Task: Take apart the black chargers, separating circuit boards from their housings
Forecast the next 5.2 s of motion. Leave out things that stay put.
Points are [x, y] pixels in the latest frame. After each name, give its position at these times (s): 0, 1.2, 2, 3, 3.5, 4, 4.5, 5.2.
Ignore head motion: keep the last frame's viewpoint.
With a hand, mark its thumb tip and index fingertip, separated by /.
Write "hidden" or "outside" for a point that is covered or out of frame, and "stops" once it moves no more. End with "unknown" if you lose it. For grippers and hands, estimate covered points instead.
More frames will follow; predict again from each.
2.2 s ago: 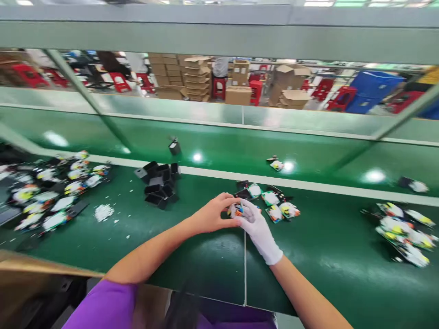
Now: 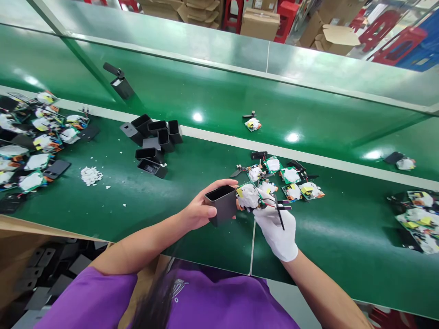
circuit board with black plug cap: [249, 196] [257, 210] [248, 209] [241, 204] [253, 206] [246, 213] [245, 214] [247, 216]
black charger housing: [222, 204] [229, 203] [229, 209] [230, 204] [238, 204] [236, 207] stops
left hand: [216, 210]/[235, 183] [241, 219]/[233, 193] [240, 228]/[244, 199] [239, 212]/[238, 192] [238, 217]/[244, 193] [235, 214]/[246, 195] [237, 217]/[248, 195] [233, 215]/[248, 198]
right hand: [251, 213]/[249, 204] [248, 229]/[258, 197] [244, 219]/[249, 199] [233, 219]/[236, 194] [248, 223]/[256, 193] [235, 227]/[245, 211] [235, 229]/[244, 205] [237, 233]/[249, 222]

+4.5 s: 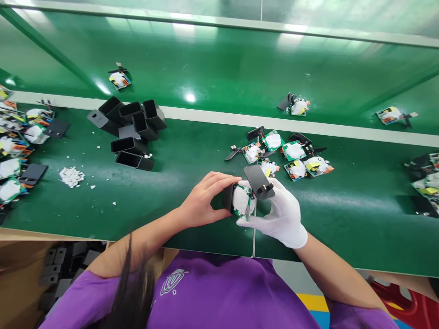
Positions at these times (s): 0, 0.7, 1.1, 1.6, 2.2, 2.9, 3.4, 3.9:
circuit board with black plug cap: [242, 201] [243, 204] [243, 205] [242, 204] [239, 198] [236, 196] [235, 188] [235, 190]
black charger housing: [228, 197] [229, 201] [228, 202] [228, 200] [227, 197] [238, 192] stops
left hand: [234, 205]/[244, 180] [229, 203]/[243, 184] [228, 203]/[243, 184] [228, 202]/[243, 182] [226, 199]/[241, 180] [230, 197]/[237, 176] [233, 188]/[236, 175] [235, 194]/[238, 176]
right hand: [232, 217]/[240, 191] [233, 223]/[246, 211] [232, 221]/[245, 214] [233, 219]/[247, 214] [231, 211]/[235, 188] [226, 198]/[225, 182] [223, 195]/[221, 180] [224, 199]/[221, 182]

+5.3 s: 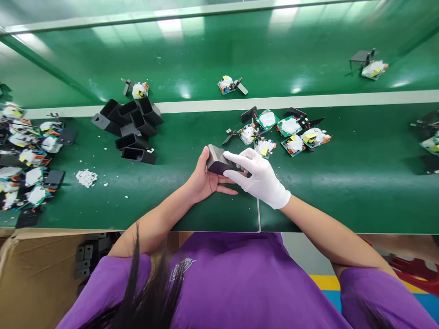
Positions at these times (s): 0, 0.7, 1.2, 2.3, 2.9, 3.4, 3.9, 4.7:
black charger housing: [220, 161] [220, 167] [222, 165] [201, 128] [193, 147] [199, 155] [198, 166] [202, 165]
left hand: [202, 143]/[239, 164] [216, 158]/[229, 158] [219, 171]/[221, 160] [162, 150]/[169, 147] [160, 152]/[168, 148] [181, 167]/[186, 143] [147, 137]/[194, 110] [167, 125]/[194, 132]
right hand: [228, 169]/[222, 155] [229, 176]/[222, 155] [220, 173]/[220, 138] [192, 142]/[193, 125] [193, 151]/[189, 134] [188, 159]/[185, 131] [197, 155]/[187, 166] [195, 167]/[191, 153]

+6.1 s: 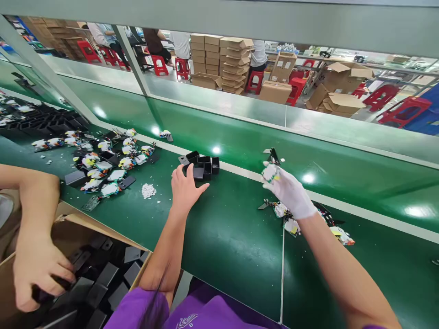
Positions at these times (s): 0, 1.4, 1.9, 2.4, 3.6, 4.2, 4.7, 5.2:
black charger housing: hidden [232, 218] [256, 217] [258, 221] [253, 223] [262, 226] [261, 234] [259, 235]
circuit board with black plug cap: [270, 173] hidden [286, 221] [290, 223] [278, 218] [295, 224] [280, 236] [278, 236]
left hand: [204, 181]/[191, 164] [236, 236]/[237, 209] [265, 233]/[263, 207] [261, 235]/[262, 213] [250, 227]/[259, 216] [268, 244]/[267, 217] [266, 246]/[274, 222] [264, 245]/[275, 223]

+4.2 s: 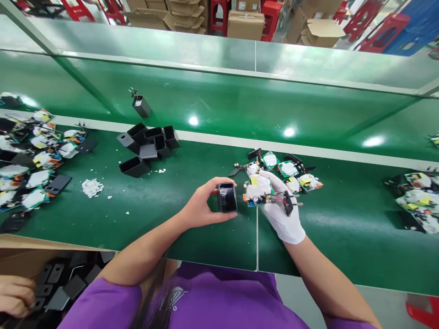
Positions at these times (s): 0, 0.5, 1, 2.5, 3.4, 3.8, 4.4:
black charger housing: [227, 197] [227, 205] [225, 207] [224, 208] [224, 208] [230, 219] [231, 210]
circuit board with black plug cap: [258, 189] [244, 206] [244, 206] [242, 208] [239, 206] [244, 210] hidden
left hand: [235, 214]/[233, 185] [235, 215]/[239, 190] [233, 215]/[240, 191] [233, 218]/[240, 192] [235, 227]/[239, 196] unknown
right hand: [262, 204]/[257, 174] [242, 225]/[243, 193] [240, 224]/[240, 193] [241, 226]/[241, 193] [235, 226]/[236, 191] [234, 223]/[233, 200] [230, 207]/[228, 182]

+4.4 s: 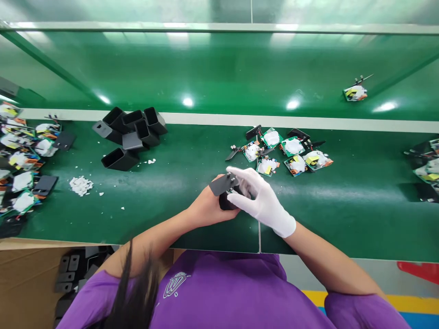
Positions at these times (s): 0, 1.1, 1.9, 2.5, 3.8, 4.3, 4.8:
black charger housing: [229, 198] [225, 195] [217, 189] [222, 193] stops
circuit board with black plug cap: hidden [240, 197] [234, 186] [240, 195] stops
left hand: [236, 208]/[238, 188] [233, 209]/[232, 183] [235, 202]/[232, 179] [239, 216]/[235, 175] [237, 217]/[235, 180] [237, 215]/[235, 180] [238, 219]/[237, 182]
right hand: [227, 195]/[223, 169] [241, 178]/[242, 173] [239, 198]/[231, 164] [238, 217]/[240, 178] [233, 217]/[236, 182] [231, 217]/[233, 181] [232, 220]/[232, 188]

